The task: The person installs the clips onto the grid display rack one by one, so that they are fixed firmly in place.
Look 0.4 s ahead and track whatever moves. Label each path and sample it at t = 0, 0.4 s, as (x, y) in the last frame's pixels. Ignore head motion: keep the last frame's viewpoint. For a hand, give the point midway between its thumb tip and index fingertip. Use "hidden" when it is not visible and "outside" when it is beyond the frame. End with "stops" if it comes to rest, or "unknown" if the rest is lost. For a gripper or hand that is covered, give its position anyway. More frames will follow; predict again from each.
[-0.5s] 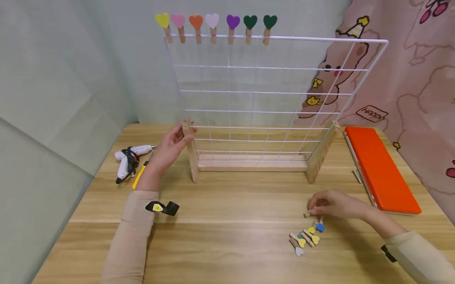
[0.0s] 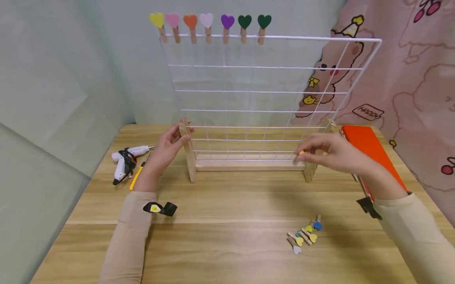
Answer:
yellow heart clip: (299, 157) (288, 72)
right hand: (292, 158) (284, 64)

